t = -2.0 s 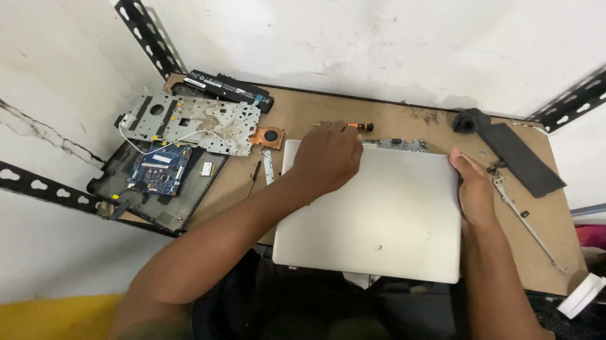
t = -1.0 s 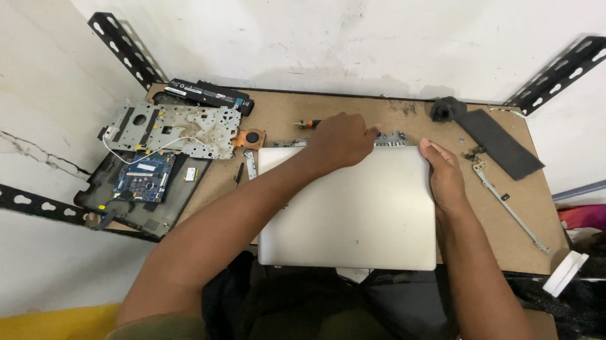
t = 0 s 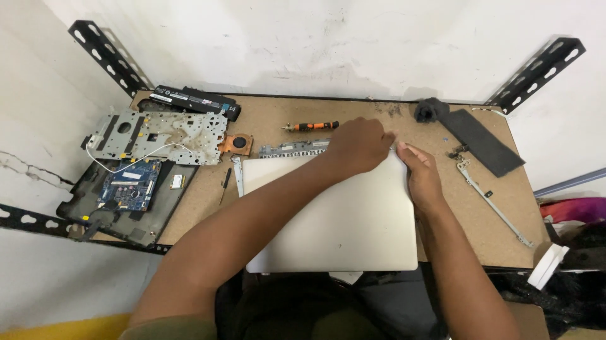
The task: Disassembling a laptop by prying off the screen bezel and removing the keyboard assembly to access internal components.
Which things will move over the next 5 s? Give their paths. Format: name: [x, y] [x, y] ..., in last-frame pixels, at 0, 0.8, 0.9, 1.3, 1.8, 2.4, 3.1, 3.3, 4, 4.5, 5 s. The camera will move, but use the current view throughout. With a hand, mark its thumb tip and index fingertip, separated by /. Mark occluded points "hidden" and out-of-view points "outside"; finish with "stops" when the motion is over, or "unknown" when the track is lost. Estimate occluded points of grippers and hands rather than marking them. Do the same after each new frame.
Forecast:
left hand: [390, 131]/[374, 154] [349, 128]/[329, 153] [350, 130]/[333, 152] [357, 130]/[345, 153] [349, 129]/[332, 152] [336, 124]/[323, 151] [341, 124]/[324, 151] [328, 121]/[316, 147] [321, 123]/[307, 149] [293, 126]/[286, 149] [294, 125]/[282, 150]
right hand: [399, 144]/[394, 161] [402, 144]/[393, 157] [404, 146]/[396, 159] [403, 145]/[396, 159] [408, 144]/[397, 155] [404, 143]/[403, 154] [353, 141]/[359, 153] [348, 136]/[356, 155] [360, 127]/[370, 156] [356, 131]/[366, 158] [354, 135]/[361, 160]

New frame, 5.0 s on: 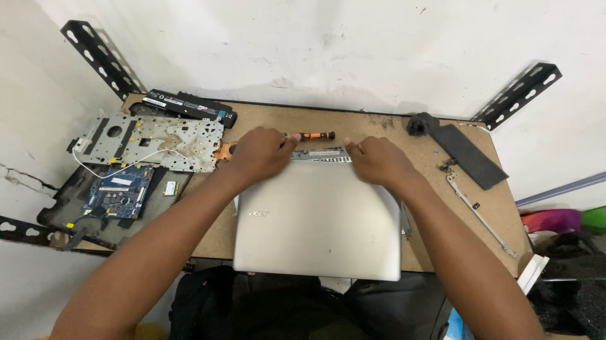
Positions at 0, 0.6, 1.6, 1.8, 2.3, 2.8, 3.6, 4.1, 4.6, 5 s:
silver Acer laptop screen lid: [319, 216] [321, 211] [323, 192] [322, 192] [322, 191] [330, 185] [291, 190] [320, 164] [323, 223] [332, 230]
left hand: [292, 134]/[280, 159] [276, 130]/[267, 156] [277, 121]/[270, 143] [272, 122]/[268, 143] [271, 122]/[267, 142] [285, 125]/[271, 149] [237, 157]/[248, 168] [250, 178]/[257, 190] [236, 179]/[248, 173] [239, 216]/[245, 198]
right hand: [352, 147]/[358, 171] [350, 139]/[363, 165] [354, 115]/[363, 136] [364, 120]/[369, 131] [389, 154]/[388, 143] [396, 133]/[390, 125] [398, 123]/[393, 110] [377, 178]/[364, 166] [373, 187]/[359, 178] [408, 173]/[375, 181]

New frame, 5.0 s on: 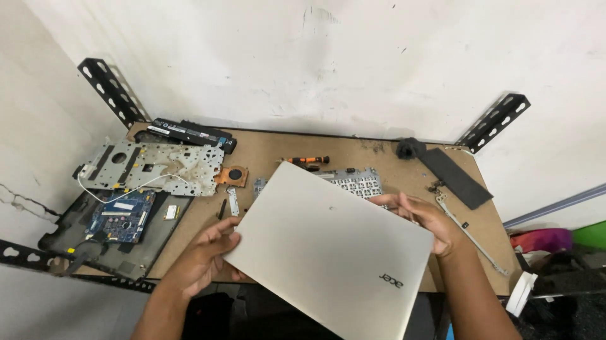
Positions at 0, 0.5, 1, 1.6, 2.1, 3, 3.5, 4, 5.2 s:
silver Acer laptop screen lid: [329, 250] [318, 236] [317, 238] [321, 220] [327, 213] [338, 160] [334, 157] [326, 166] [330, 172]
gray laptop keyboard and palmrest assembly: [350, 184] [350, 184] [350, 184] [350, 184] [350, 184] [350, 184] [350, 184] [350, 184] [317, 219]
left hand: [240, 237]/[245, 220] [249, 253]/[250, 245] [250, 194]/[257, 195] [249, 184]/[251, 173] [256, 202]/[263, 181] [252, 172]/[257, 174] [257, 159]/[268, 155] [253, 169]/[263, 159] [261, 175]/[271, 167]
right hand: [398, 194]/[369, 202] [389, 195]/[382, 181] [382, 188]/[375, 175] [371, 171]/[369, 164] [376, 169]/[372, 163] [403, 143]/[382, 160] [405, 159]/[394, 159] [392, 224]/[392, 217] [392, 224]/[393, 226]

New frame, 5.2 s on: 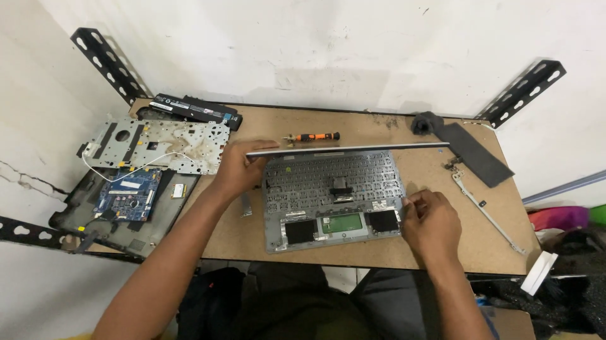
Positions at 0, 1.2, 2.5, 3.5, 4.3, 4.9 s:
silver Acer laptop screen lid: [343, 148] [338, 131] [340, 120] [341, 108] [332, 104] [330, 101]
left hand: [270, 152]/[280, 143] [268, 146]/[262, 166] [278, 135]/[285, 142] [272, 132]/[276, 139] [274, 134]/[271, 144] [268, 135]/[269, 142]
right hand: [407, 203]/[408, 205] [417, 201]/[421, 191] [420, 198]/[428, 197] [417, 199]/[425, 196] [411, 201]/[415, 195] [415, 205]/[418, 194]

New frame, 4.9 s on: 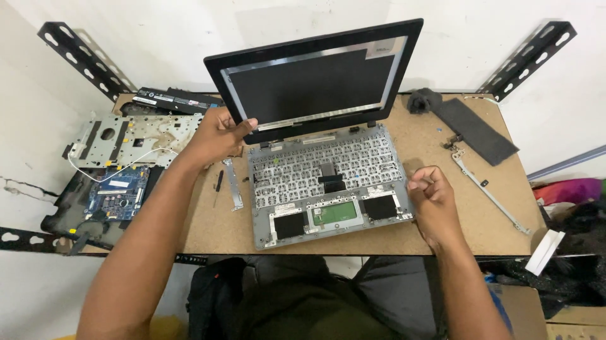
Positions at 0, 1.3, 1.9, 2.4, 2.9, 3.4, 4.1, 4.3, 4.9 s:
silver Acer laptop screen lid: [312, 83] [312, 96] [320, 111] [326, 130] [324, 169] [322, 186] stops
left hand: [250, 125]/[251, 132] [247, 126]/[251, 132] [247, 134]/[253, 138] [252, 142]/[263, 133] [256, 175]/[265, 147] [235, 203]/[261, 167] [237, 209]/[257, 186] [266, 236]/[260, 211] [274, 259]/[272, 225]
right hand: [408, 188]/[412, 177] [403, 196]/[398, 182] [387, 143]/[394, 124] [385, 133]/[379, 126] [401, 151]/[379, 132] [412, 221]/[398, 188] [399, 233]/[396, 212] [399, 234]/[398, 211] [404, 232]/[404, 218]

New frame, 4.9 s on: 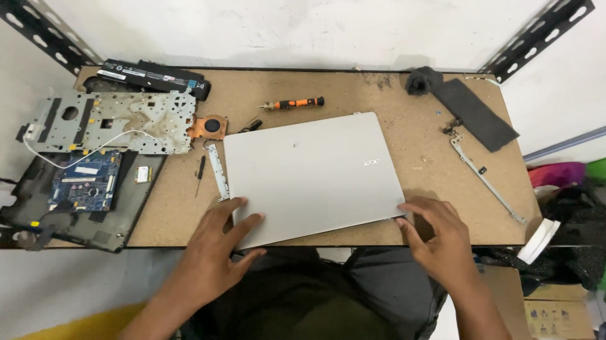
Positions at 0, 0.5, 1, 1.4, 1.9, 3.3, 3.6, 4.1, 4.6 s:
silver Acer laptop screen lid: [311, 177] [315, 188] [316, 187] [319, 155] [314, 80] [311, 162] [319, 139] [306, 120] [304, 104]
gray laptop keyboard and palmrest assembly: hidden hidden [349, 238] [325, 183] [313, 115] [329, 202] [327, 189] [334, 189] [341, 188]
left hand: [262, 252]/[260, 217] [251, 257]/[259, 235] [250, 254]/[242, 236] [233, 196]/[219, 176] [219, 108]/[207, 80] [223, 206]/[221, 187] [210, 168]/[214, 147] [199, 131]/[207, 116] [196, 89]/[209, 93]
right hand: [399, 223]/[401, 209] [390, 240]/[400, 218] [395, 237]/[417, 206] [422, 172]/[431, 158] [419, 85]/[429, 71] [431, 202]/[445, 199] [424, 224]/[436, 224] [443, 218]/[445, 217] [443, 222]/[463, 204]

